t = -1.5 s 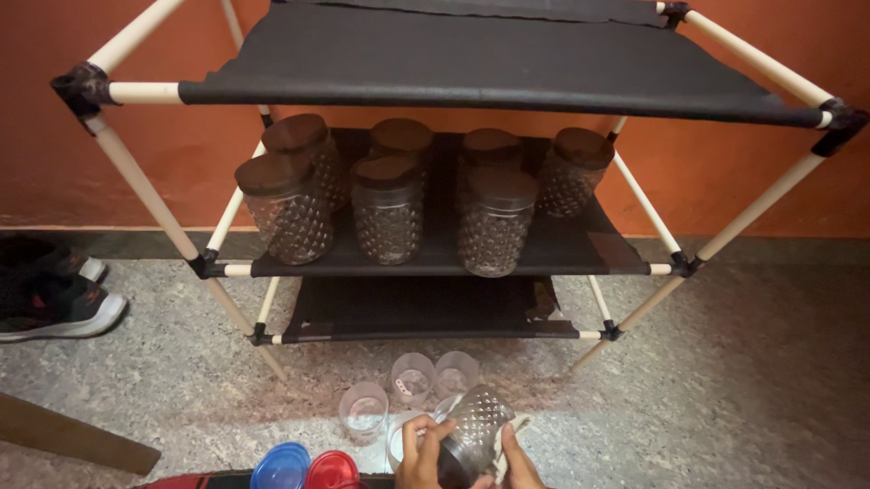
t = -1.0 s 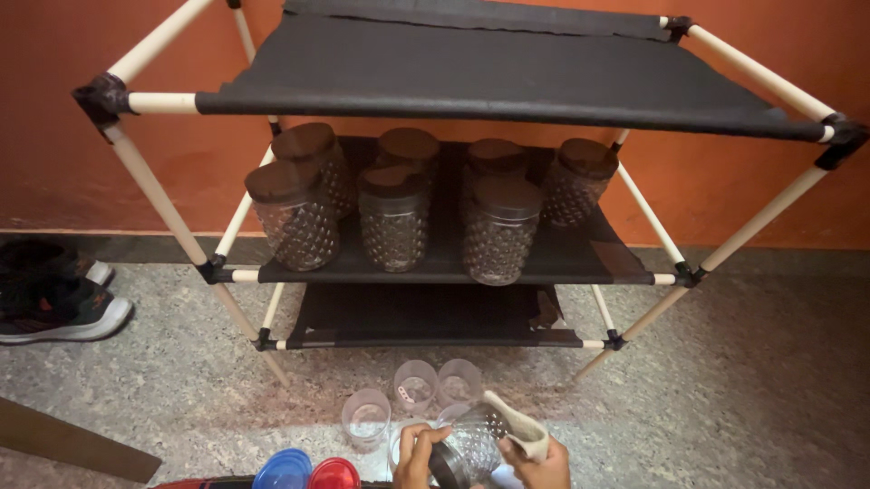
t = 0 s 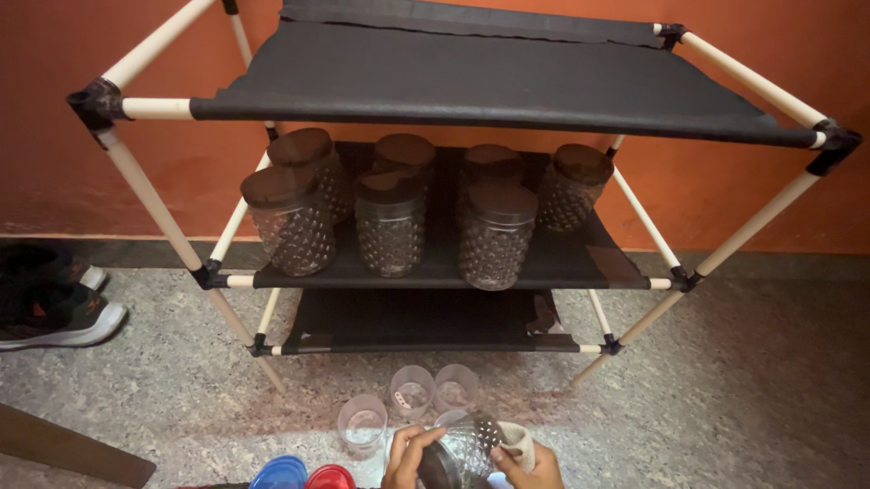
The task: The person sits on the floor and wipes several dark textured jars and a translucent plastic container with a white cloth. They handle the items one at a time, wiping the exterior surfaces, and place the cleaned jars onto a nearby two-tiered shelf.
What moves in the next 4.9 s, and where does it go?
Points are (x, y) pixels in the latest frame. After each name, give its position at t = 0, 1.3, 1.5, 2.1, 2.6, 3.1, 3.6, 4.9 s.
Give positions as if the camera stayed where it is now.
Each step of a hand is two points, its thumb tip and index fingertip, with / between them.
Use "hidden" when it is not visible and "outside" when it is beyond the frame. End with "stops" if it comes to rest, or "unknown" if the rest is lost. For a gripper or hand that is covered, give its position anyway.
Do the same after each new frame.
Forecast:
textured jar with dark lid: (462, 452) (452, 480) (462, 475) (438, 457) outside (469, 487) outside (474, 451)
white cloth: (515, 444) (480, 484) (498, 464) (486, 469) outside (490, 468) outside (516, 476)
left hand: (444, 466)/(437, 430) outside/(459, 455) outside/(458, 446) outside/(434, 429) outside/(459, 455) outside/(468, 464) outside/(458, 461) (459, 485)/(438, 416)
right hand: (497, 454)/(498, 434) outside/(460, 462) (496, 477)/(475, 434) outside/(466, 435) outside/(452, 460) (481, 464)/(470, 452) outside/(464, 463) outside/(482, 442)

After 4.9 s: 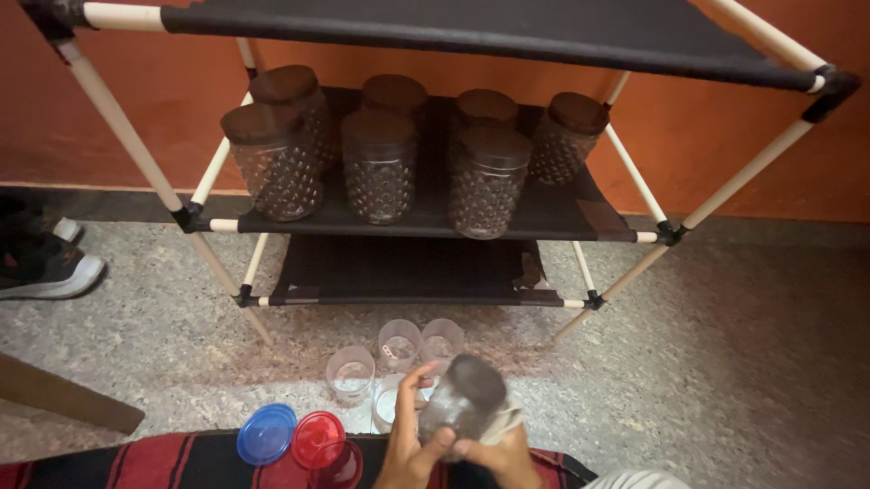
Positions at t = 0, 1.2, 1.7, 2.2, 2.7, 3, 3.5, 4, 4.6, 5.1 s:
textured jar with dark lid: (461, 403) (583, 192) stops
white cloth: (502, 424) (572, 377) (518, 408) (505, 402) (519, 405) stops
red plastic lid: (340, 475) (340, 475) (340, 475) (340, 475) (383, 464) (406, 446) (400, 409) (403, 410) (433, 421) (430, 420)
translucent plastic container: (441, 386) (441, 386) (441, 386) (441, 386) (450, 405) (466, 394) (467, 405) (459, 413) (469, 412) (465, 420)
left hand: (448, 431)/(428, 369) (405, 389)/(370, 360) (359, 395)/(350, 379) (344, 431)/(345, 429) (369, 430)/(369, 411) (391, 426)/(390, 402) (385, 390)/(394, 390) (395, 390)/(401, 390) (439, 441)/(430, 411) (439, 439)/(429, 390)
right hand: (462, 443)/(469, 394) (548, 367)/(561, 357) (503, 398)/(528, 383) (491, 414)/(511, 371) (455, 434)/(465, 415) (464, 413)/(483, 402) (457, 429)/(486, 375) (451, 435)/(475, 385) (451, 433)/(469, 391) (444, 446)/(460, 398)

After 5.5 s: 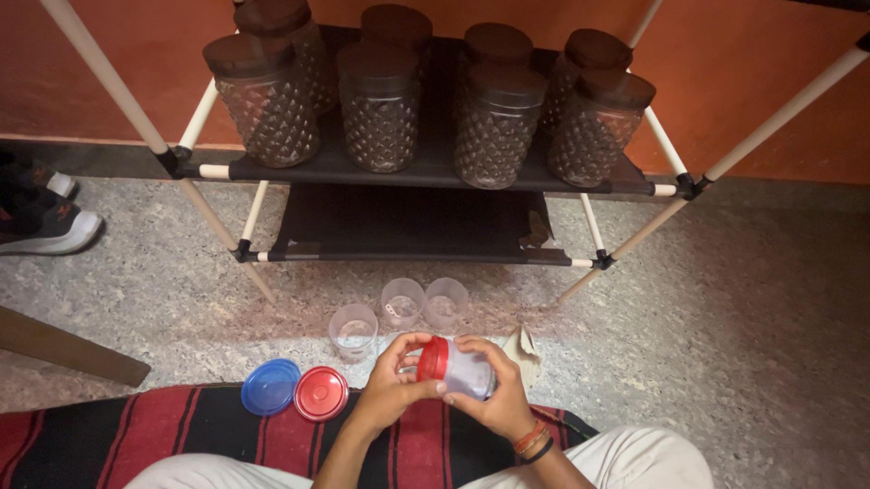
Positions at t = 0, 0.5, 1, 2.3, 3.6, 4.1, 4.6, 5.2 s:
left hand: (442, 387)/(430, 340) (444, 396)/(433, 342) (437, 368)/(431, 344) (436, 379)/(432, 348) (435, 405)/(436, 339) (435, 374)/(432, 352) (436, 397)/(432, 333) (437, 398)/(436, 345)

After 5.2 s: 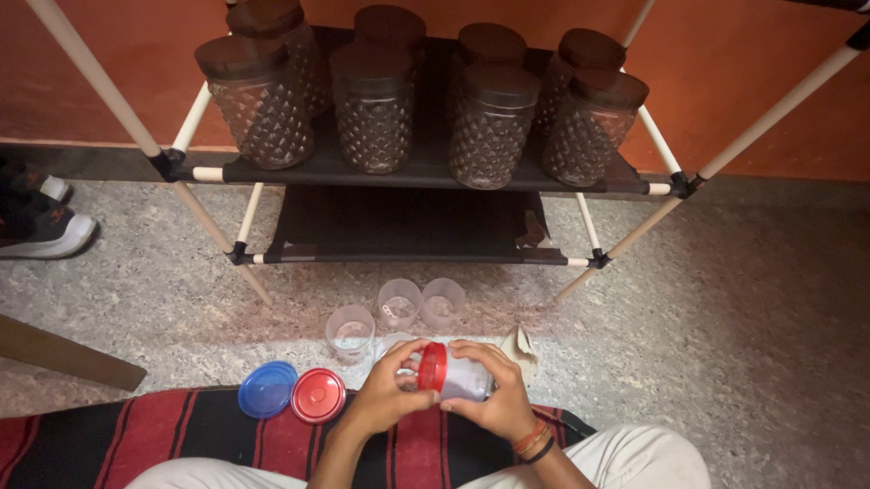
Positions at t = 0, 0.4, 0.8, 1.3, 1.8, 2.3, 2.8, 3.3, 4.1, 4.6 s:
white cloth: (519, 352) (519, 352) (519, 352) (519, 352) (519, 352) (519, 352) (519, 352) (512, 362) (443, 369) (444, 375)
red plastic lid: (432, 369) (432, 367) (429, 371) (432, 384) (427, 372) (432, 378) (438, 357) (418, 339) (452, 369) (450, 367)
translucent plastic container: (466, 378) (464, 376) (460, 380) (465, 394) (457, 381) (466, 392) (456, 381) (423, 368) (428, 389) (427, 389)
left hand: (434, 398)/(432, 344) (441, 385)/(423, 338) (435, 377)/(435, 371) (440, 420)/(440, 350) (436, 370)/(425, 369) (447, 405)/(436, 364) (458, 395)/(429, 332) (438, 377)/(406, 319) (457, 413)/(443, 350) (452, 409)/(441, 343)
right hand: (441, 406)/(456, 355) (442, 403)/(454, 354) (438, 409)/(450, 362) (454, 409)/(452, 359) (434, 411)/(453, 355) (452, 414)/(449, 361) (490, 374)/(461, 332) (519, 368)/(537, 338) (467, 391)/(452, 369) (463, 395)/(451, 373)

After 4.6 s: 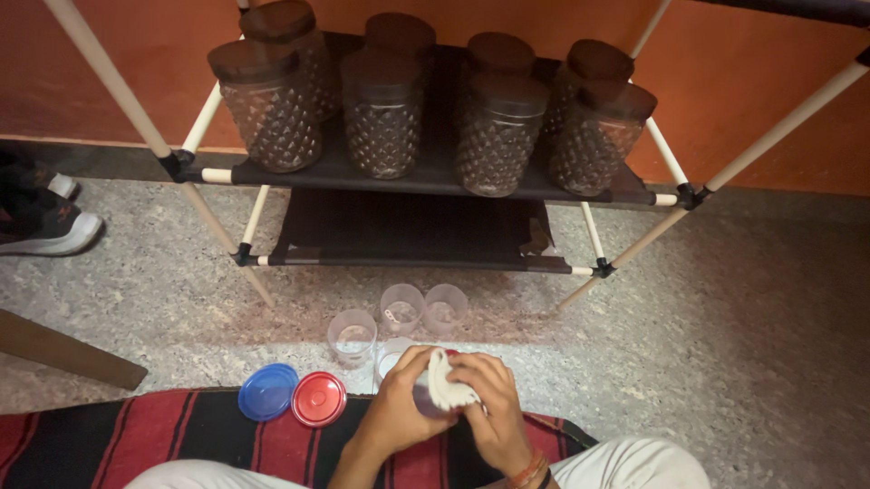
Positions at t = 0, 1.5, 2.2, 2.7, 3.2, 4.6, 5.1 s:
white cloth: (447, 382) (454, 364) (446, 359) (442, 356) (473, 342) (471, 358) (488, 354)
red plastic lid: (453, 374) (440, 376) (436, 369) (445, 378) (449, 357) (448, 351) (462, 354)
translucent plastic container: (430, 395) (423, 387) (420, 382) (429, 389) (437, 380) (441, 379) (455, 385)
left hand: (454, 417)/(444, 350) (446, 412)/(437, 342) (447, 405)/(427, 338) (456, 412)/(441, 352) (462, 387)/(424, 338) (437, 371)/(421, 333) (441, 370)/(438, 346)
right hand: (466, 403)/(454, 380) (462, 385)/(457, 357) (458, 382)/(451, 353) (456, 384)/(451, 343) (490, 383)/(474, 348) (490, 378)/(477, 342) (500, 377)/(474, 353)

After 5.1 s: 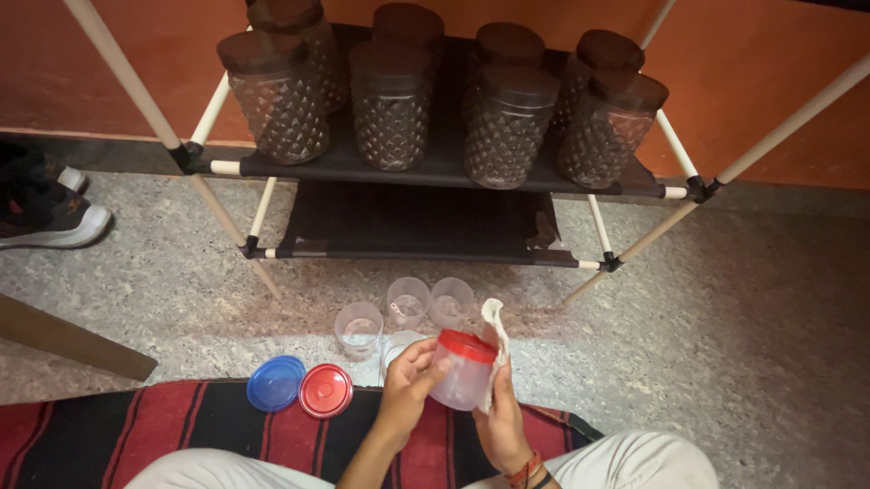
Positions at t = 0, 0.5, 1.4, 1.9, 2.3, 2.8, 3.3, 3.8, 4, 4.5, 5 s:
white cloth: (495, 346) (492, 348) (492, 347) (491, 354) (494, 349) (497, 353) (494, 372) (511, 370) stops
red plastic lid: (468, 346) (468, 349) (442, 327) (311, 234) (317, 199) stops
translucent plastic container: (461, 378) (463, 381) (449, 361) (317, 261) (322, 224) stops
red plastic lid: (325, 390) (325, 390) (325, 390) (325, 390) (325, 390) (325, 390) (325, 390) (359, 375) (380, 357) (395, 338) (442, 354)
translucent plastic container: (398, 349) (398, 349) (398, 349) (398, 349) (398, 349) (398, 349) (398, 349) (398, 349) (398, 349) (439, 365) (462, 380)
left hand: (447, 362)/(444, 338) (465, 384)/(448, 336) (441, 366)/(419, 317) (344, 264)/(282, 233) (336, 232)/(295, 184) (343, 276)/(315, 256) (325, 367)/(319, 356) (331, 351)/(327, 347) (354, 339)/(349, 335) (377, 328)/(366, 324) (438, 377)/(430, 358)
right hand: (506, 370)/(480, 345) (506, 364)/(490, 331) (489, 367)/(469, 353) (500, 353)/(472, 346) (503, 351)/(477, 343) (501, 358)/(493, 350) (492, 376)/(499, 356) (446, 383)/(469, 339) (428, 405)/(427, 372) (446, 375)/(460, 372) (446, 379)/(484, 341)

